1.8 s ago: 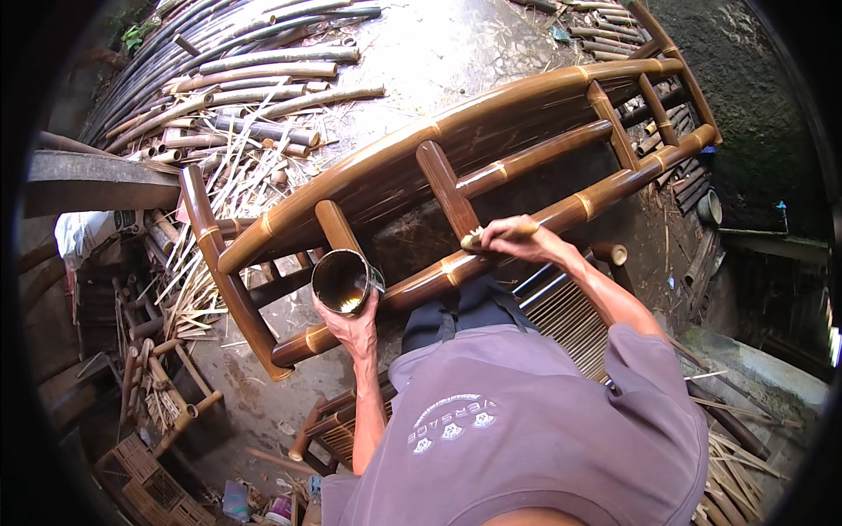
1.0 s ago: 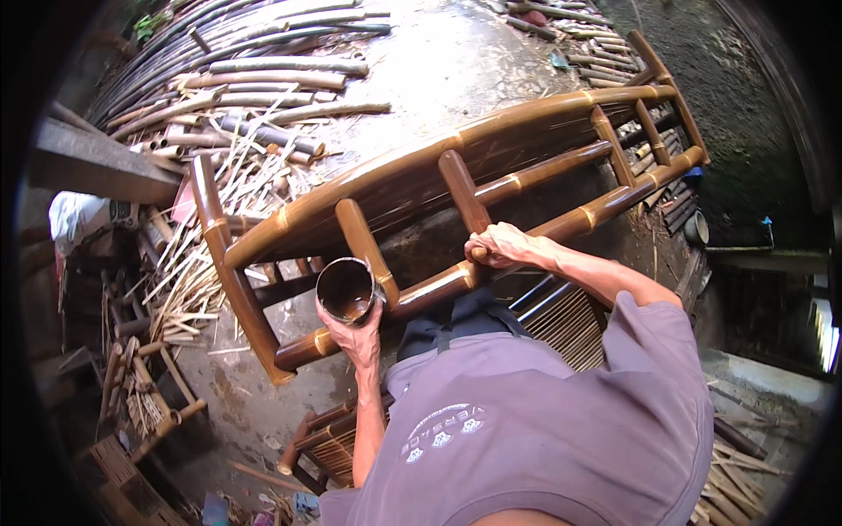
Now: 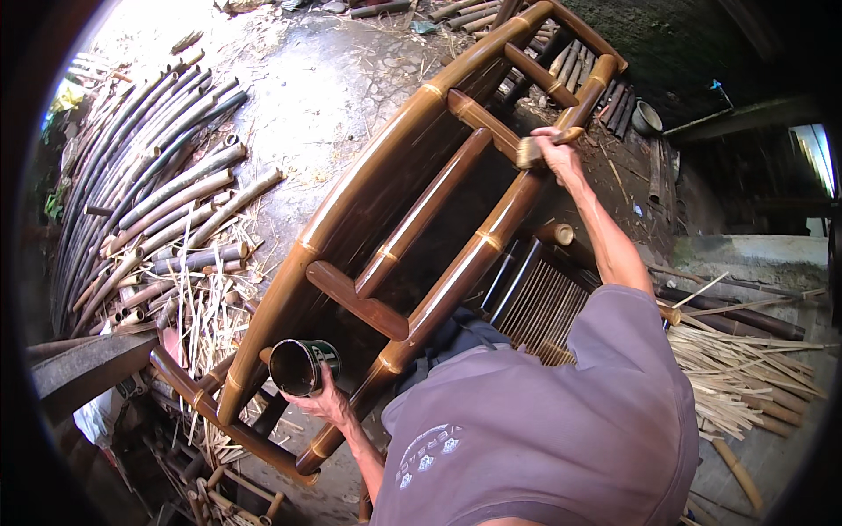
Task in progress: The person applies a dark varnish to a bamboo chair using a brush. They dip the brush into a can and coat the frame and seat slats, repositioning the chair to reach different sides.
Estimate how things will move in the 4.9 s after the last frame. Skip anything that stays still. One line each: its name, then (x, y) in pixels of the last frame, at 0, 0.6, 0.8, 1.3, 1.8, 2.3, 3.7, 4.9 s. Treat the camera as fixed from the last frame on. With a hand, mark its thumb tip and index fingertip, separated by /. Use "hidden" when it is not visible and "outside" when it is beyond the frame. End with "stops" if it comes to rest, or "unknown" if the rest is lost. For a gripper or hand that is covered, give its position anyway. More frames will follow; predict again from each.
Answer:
open metal varnish can: (301, 367) (320, 361) (327, 354) (324, 349) (316, 336) (301, 364) (352, 511) (324, 509)
wooden-handled paintbrush: (546, 143) (502, 115) (508, 170) (538, 178) (551, 97) (503, 257) (319, 462) (157, 363)
left hand: (323, 362)/(279, 384) (345, 358)/(295, 376) (350, 351)/(300, 365) (347, 348)/(296, 364) (341, 338)/(286, 348) (326, 362)/(277, 381) (357, 504)/(354, 520) (325, 504)/(328, 518)
right hand: (542, 136)/(537, 135) (499, 115)/(492, 115) (503, 176)/(497, 176) (535, 186)/(529, 184) (554, 112)/(547, 111) (499, 259)/(491, 256) (331, 460)/(321, 465) (152, 363)/(157, 361)

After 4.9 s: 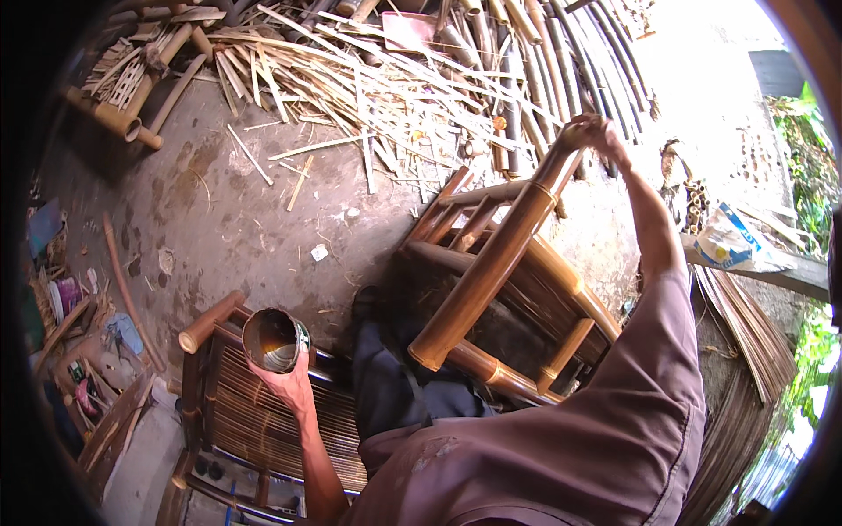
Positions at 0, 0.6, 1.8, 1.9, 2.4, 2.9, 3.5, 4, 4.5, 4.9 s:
open metal varnish can: (276, 341) (296, 330) (225, 297) (218, 274) (201, 181) (258, 98) (368, 21) (402, 38) (435, 101) hidden
wooden-handled paintbrush: (579, 131) (425, 358) (459, 234) (379, 229) (209, 158) (274, 84) (408, 28) (398, 177) (389, 248) (405, 246)
left hand: (298, 348)/(248, 345) (325, 335)/(267, 335) (255, 314)/(194, 299) (244, 296)/(182, 271) (220, 217)/(172, 157) (255, 137)/(241, 70) (357, 51)/(380, 1) (373, 51)/(425, 27) (416, 108)/(446, 88) unknown
right hand: (592, 136)/(577, 132) (424, 361)/(413, 351) (432, 228)/(436, 217) (363, 217)/(366, 208) (194, 160)/(198, 149) (257, 87)/(263, 76) (411, 18)/(411, 18) (399, 187)/(408, 199) (391, 245)/(398, 247) (402, 246)/(410, 242)

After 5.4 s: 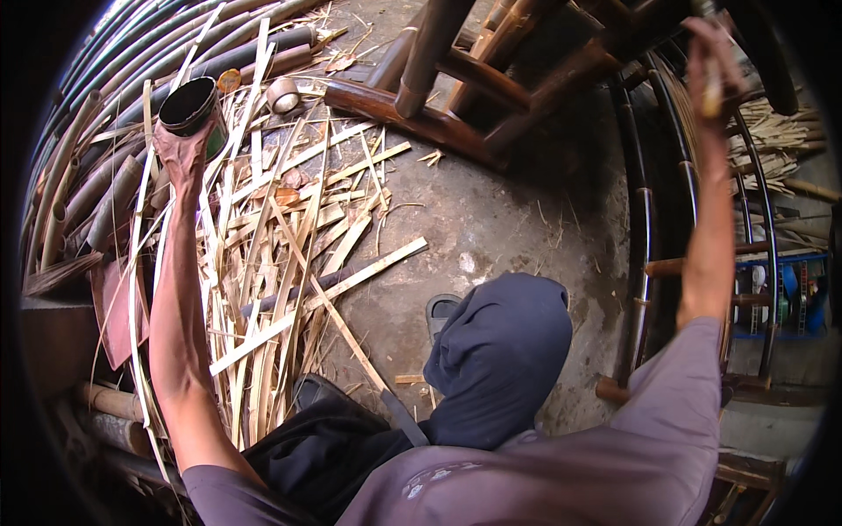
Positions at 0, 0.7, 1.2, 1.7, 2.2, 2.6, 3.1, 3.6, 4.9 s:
wooden-handled paintbrush: (710, 55) (532, 133) hidden outside (648, 38) outside outside outside (502, 77)
right hand: (701, 40)/(693, 26) (529, 135)/(524, 129) unknown

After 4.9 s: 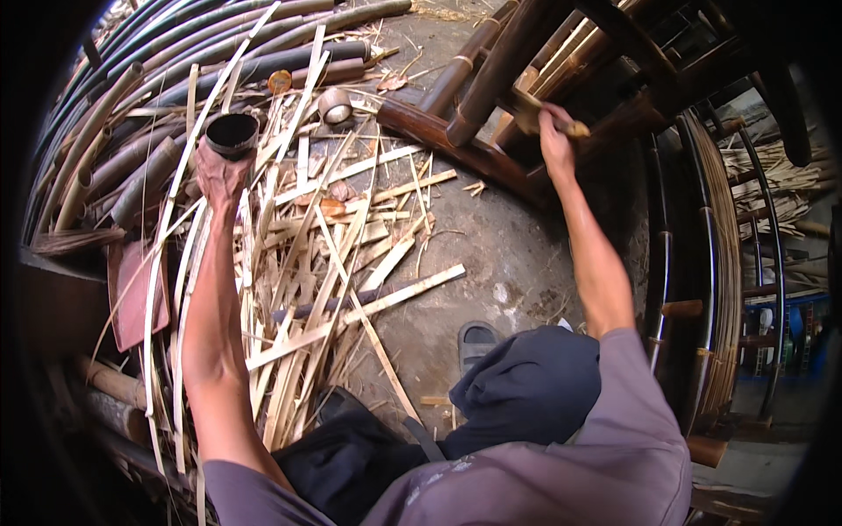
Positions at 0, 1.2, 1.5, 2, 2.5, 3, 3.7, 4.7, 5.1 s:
open metal varnish can: (232, 137) (213, 155) (208, 161) (203, 176) (205, 175) (228, 151) (255, 137) (232, 149) (253, 136)
wooden-handled paintbrush: (545, 118) (498, 151) (470, 167) (390, 123) (426, 134) (469, 124) (487, 87) outside outside
left hand: (248, 149)/(210, 133) (232, 169)/(197, 156) (228, 171)/(192, 158) (227, 185)/(185, 171) (233, 181)/(192, 168) (244, 167)/(201, 152) (275, 154)/(229, 136) (252, 155)/(210, 145) (267, 147)/(228, 134)
right hand: (552, 115)/(548, 109) (494, 142)/(494, 142) (477, 162)/(474, 156) (390, 115)/(386, 111) (429, 134)/(426, 131) (469, 120)/(461, 114) (491, 94)/(480, 85) outside outside

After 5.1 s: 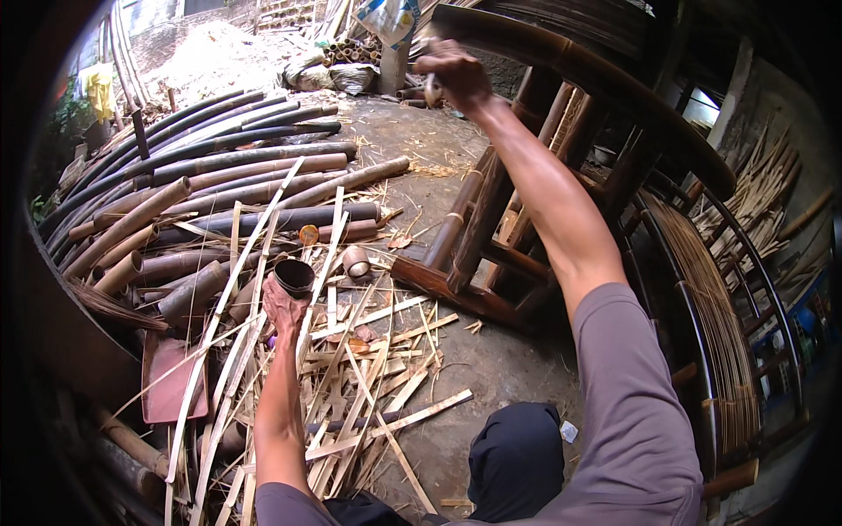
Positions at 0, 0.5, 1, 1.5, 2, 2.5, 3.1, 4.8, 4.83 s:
open metal varnish can: (293, 279) (290, 280) (280, 284) (280, 278) (252, 287) (228, 292) stops
wooden-handled paintbrush: (434, 72) (502, 46) (683, 161) (577, 275) (538, 305) (546, 344) (520, 338) (471, 291) (473, 285)
left hand: (304, 290)/(272, 273) (308, 292)/(275, 273) (297, 294)/(267, 275) (287, 290)/(258, 270) (264, 293)/(245, 274) (246, 297)/(232, 277) (242, 299)/(230, 285) (248, 299)/(222, 276) (244, 302)/(218, 279)
right hand: (440, 72)/(429, 65) (499, 46)/(495, 44) (687, 155)/(681, 149) (584, 276)/(576, 272) (542, 310)/(538, 305) (537, 329)/(536, 325) (515, 331)/(513, 328) (476, 280)/(480, 281) (475, 274)/(479, 275)

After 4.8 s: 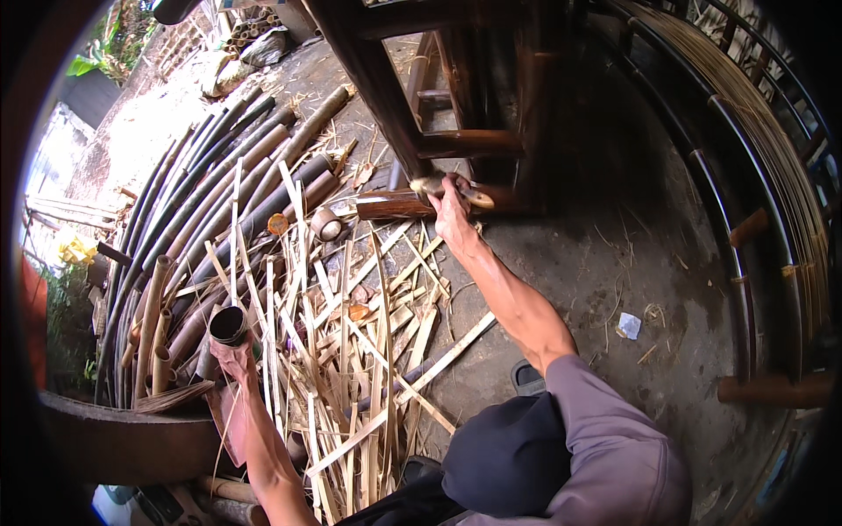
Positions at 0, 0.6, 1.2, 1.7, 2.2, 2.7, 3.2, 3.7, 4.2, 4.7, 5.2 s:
open metal varnish can: (229, 327) (236, 336) (251, 311) (250, 306) (255, 302) (267, 292) (260, 290) (240, 309) (249, 304) (220, 383) hidden
wooden-handled paintbrush: (449, 191) (426, 120) outside outside outside hidden hidden (575, 209) (550, 226) (706, 392) (717, 507)
left hand: (247, 333)/(217, 329) (251, 336)/(217, 334) (269, 314)/(234, 313) (269, 306)/(236, 305) (269, 304)/(237, 302) (279, 291)/(247, 286) (273, 297)/(240, 290) (248, 318)/(215, 311) (255, 314)/(220, 304) (242, 404)/(189, 374) unknown
right hand: (444, 178)/(450, 176) (440, 103)/(431, 100) outside outside outside unknown

